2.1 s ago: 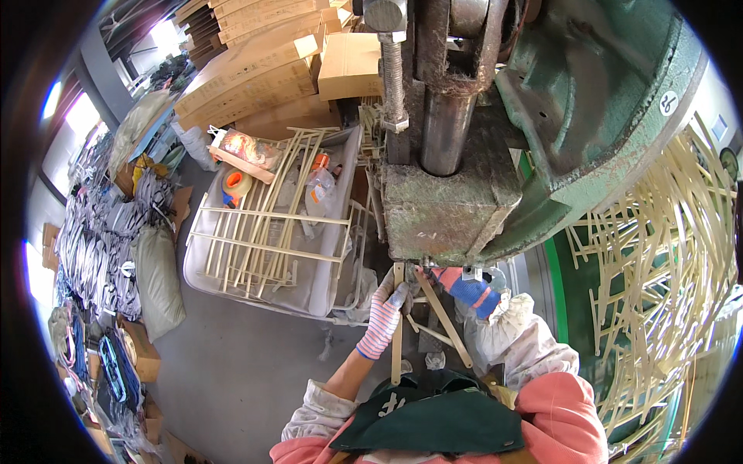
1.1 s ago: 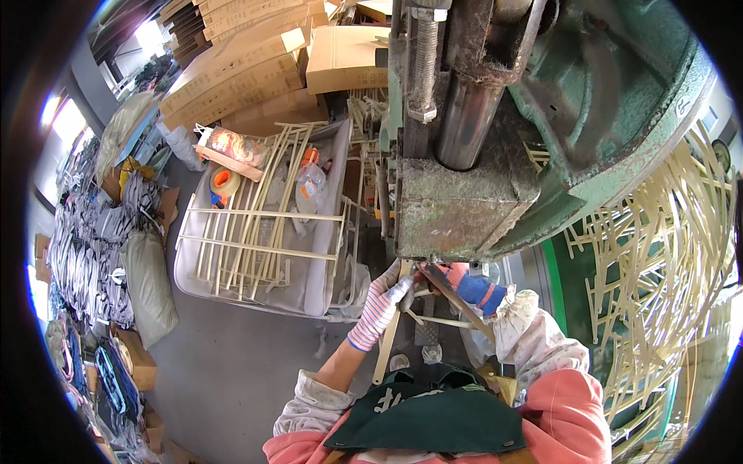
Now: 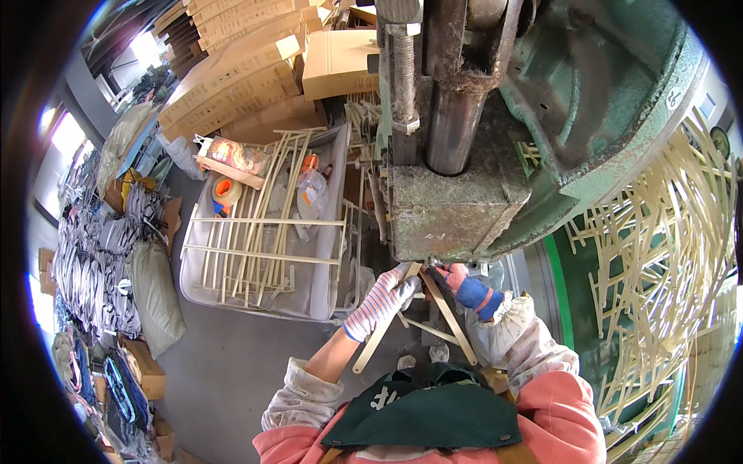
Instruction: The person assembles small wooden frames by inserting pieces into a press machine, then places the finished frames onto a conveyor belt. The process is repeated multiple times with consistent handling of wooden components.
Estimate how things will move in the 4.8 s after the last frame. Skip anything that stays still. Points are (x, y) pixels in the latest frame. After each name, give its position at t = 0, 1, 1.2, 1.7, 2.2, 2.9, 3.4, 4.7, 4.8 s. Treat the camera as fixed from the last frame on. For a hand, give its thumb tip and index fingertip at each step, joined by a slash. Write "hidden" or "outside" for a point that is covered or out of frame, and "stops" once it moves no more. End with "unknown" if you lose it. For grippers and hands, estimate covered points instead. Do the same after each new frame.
cream hinged slatted frame: (418, 311) (421, 300) (421, 301) (425, 300) (454, 369) (598, 453) (645, 396) (726, 279) (729, 280)
left hand: (419, 280)/(424, 274) (385, 324)/(392, 336) (384, 321)/(388, 333) (382, 327)/(391, 330) (374, 387)/(367, 370) (591, 436)/(605, 422) (629, 449)/(630, 446) (735, 289)/(735, 287) (736, 281)/(737, 277)
right hand: (421, 267)/(424, 265) (460, 310)/(455, 304) (463, 306)/(458, 299) (467, 300)/(463, 296) (532, 371)/(533, 354) (648, 458)/(634, 460) outside/(619, 461) (724, 292)/(722, 292) (729, 293)/(728, 286)

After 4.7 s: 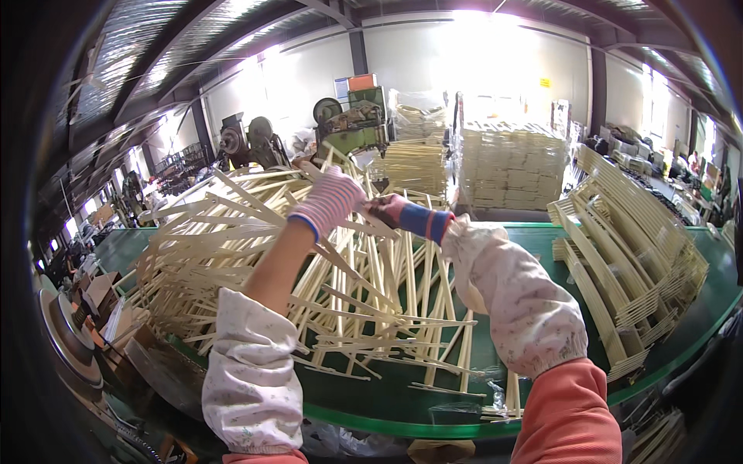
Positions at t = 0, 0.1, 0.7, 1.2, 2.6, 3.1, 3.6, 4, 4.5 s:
cream hinged slatted frame: (342, 215) (343, 210) (359, 219) (364, 232) hidden hidden hidden hidden hidden
cream hinged slatted frame: (509, 389) (509, 389) (509, 389) (509, 389) (600, 347) outside outside hidden outside
left hand: (353, 201)/(354, 199) (343, 198)/(344, 193) (365, 249)/(363, 246) (372, 267)/(370, 263) (562, 385)/(548, 371) outside outside unknown
right hand: (365, 214)/(368, 215) (359, 211)/(359, 206) (388, 257)/(382, 251) (529, 420)/(530, 406) (688, 284)/(693, 271) outside outside outside (344, 342)/(338, 345)

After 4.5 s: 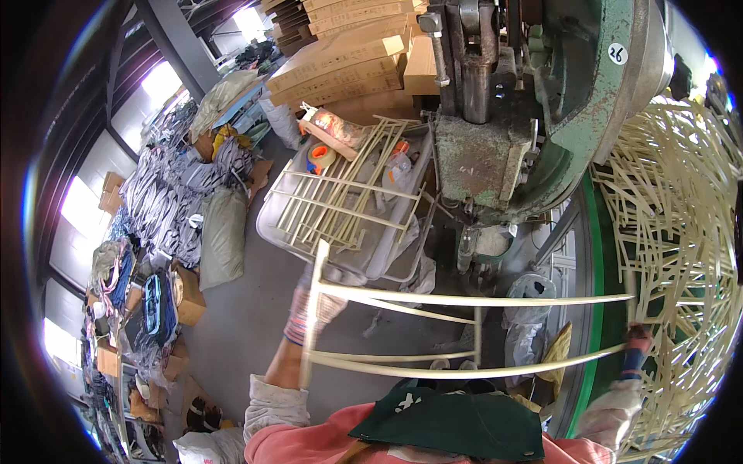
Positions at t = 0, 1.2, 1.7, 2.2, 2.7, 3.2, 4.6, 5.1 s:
cream hinged slatted frame: (447, 331) (483, 288) (475, 286) (472, 287) (469, 291) (457, 290) (464, 277) (463, 277)
left hand: (315, 264)/(326, 268) (478, 240)/(471, 256) (471, 239)/(470, 246) (469, 246)/(469, 250) (471, 249)/(468, 255) (448, 255)/(449, 243) (440, 272)/(441, 277) (430, 262)/(424, 277)
right hand: (641, 329)/(638, 323) (517, 291)/(514, 284) (481, 247)/(478, 245) (486, 245)/(481, 242) (486, 242)/(475, 239) (486, 248)/(479, 240) (487, 270)/(483, 255) (496, 273)/(495, 286)

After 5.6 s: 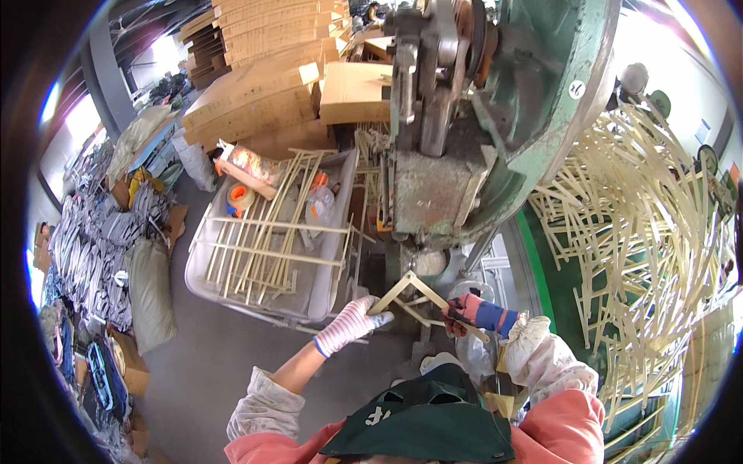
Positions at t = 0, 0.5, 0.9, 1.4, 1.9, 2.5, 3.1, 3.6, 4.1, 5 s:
cream hinged slatted frame: (412, 304) (318, 407) (312, 391) (371, 410) (415, 332) (421, 305) (418, 315) (421, 316) (426, 316) (418, 309)
left hand: (390, 312)/(379, 309) (213, 371)/(202, 364) (174, 434)/(183, 436) (318, 415)/(328, 401) (402, 304)/(403, 306) (420, 268)/(415, 272) (412, 287)/(412, 286) (410, 280)/(409, 264) (405, 276)/(403, 263) (409, 268)/(413, 261)
right hand: (442, 310)/(445, 320) (465, 320)/(465, 324) (463, 307)/(445, 306) (427, 392)/(422, 387) (461, 326)/(459, 326) (444, 290)/(444, 289) (425, 264)/(421, 267) (416, 266)/(408, 266) (416, 281)/(416, 275) (419, 268)/(422, 261)

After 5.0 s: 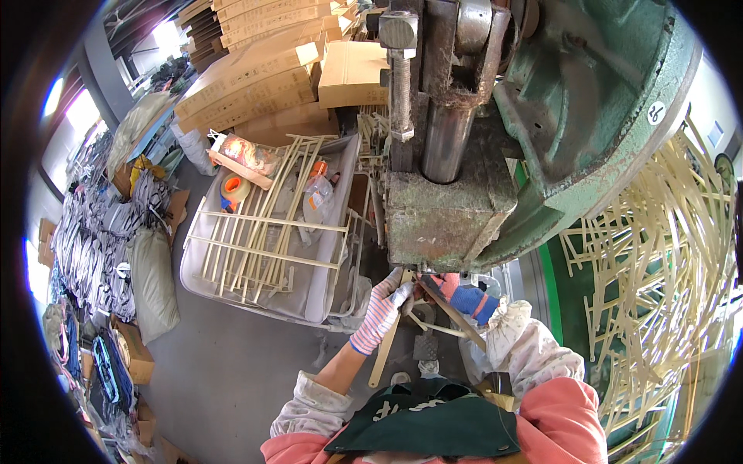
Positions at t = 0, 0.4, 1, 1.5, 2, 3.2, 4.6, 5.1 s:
cream hinged slatted frame: (420, 320) (418, 320) (415, 319) (414, 306) (413, 313) (567, 439) (679, 363) (662, 388)
left hand: (410, 283)/(416, 272) (412, 282)/(416, 282) (416, 283)/(423, 278) (375, 328)/(379, 334) (369, 322)/(374, 333) (561, 429)/(569, 417) (651, 405)/(667, 395) (643, 402)/(645, 394)
right hand: (423, 272)/(427, 263) (423, 274)/(425, 264) (420, 283)/(417, 277) (464, 316)/(455, 308) (466, 306)/(460, 301) outside/(645, 455) (655, 379)/(652, 382) outside

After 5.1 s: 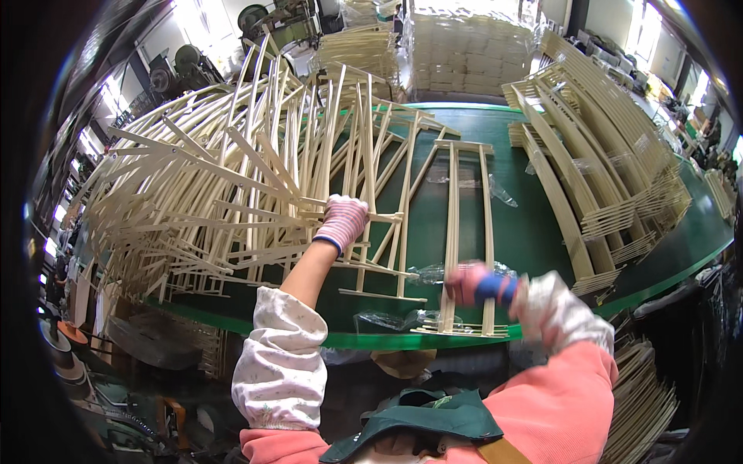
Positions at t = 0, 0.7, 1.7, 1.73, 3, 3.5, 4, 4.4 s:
cream hinged slatted frame: (358, 186) (385, 177) (413, 163) (411, 162) (357, 175) (346, 162) (349, 168) (367, 178)
cream slatted frame section: (469, 238) (484, 236) (490, 233) stops
left hand: (366, 217)/(358, 214) (396, 233)/(387, 228) (421, 194)/(407, 191) (418, 193)/(406, 191) (353, 241)/(346, 236) (361, 242)/(360, 233) (359, 243)/(361, 240) (370, 252)/(373, 248)
right hand: (447, 298)/(447, 289) (468, 335)/(470, 332) (476, 247)/(479, 242) (471, 236)/(475, 229) (360, 201)/(366, 192) (370, 182)/(376, 177) (375, 188)/(382, 189) (395, 200)/(404, 204)

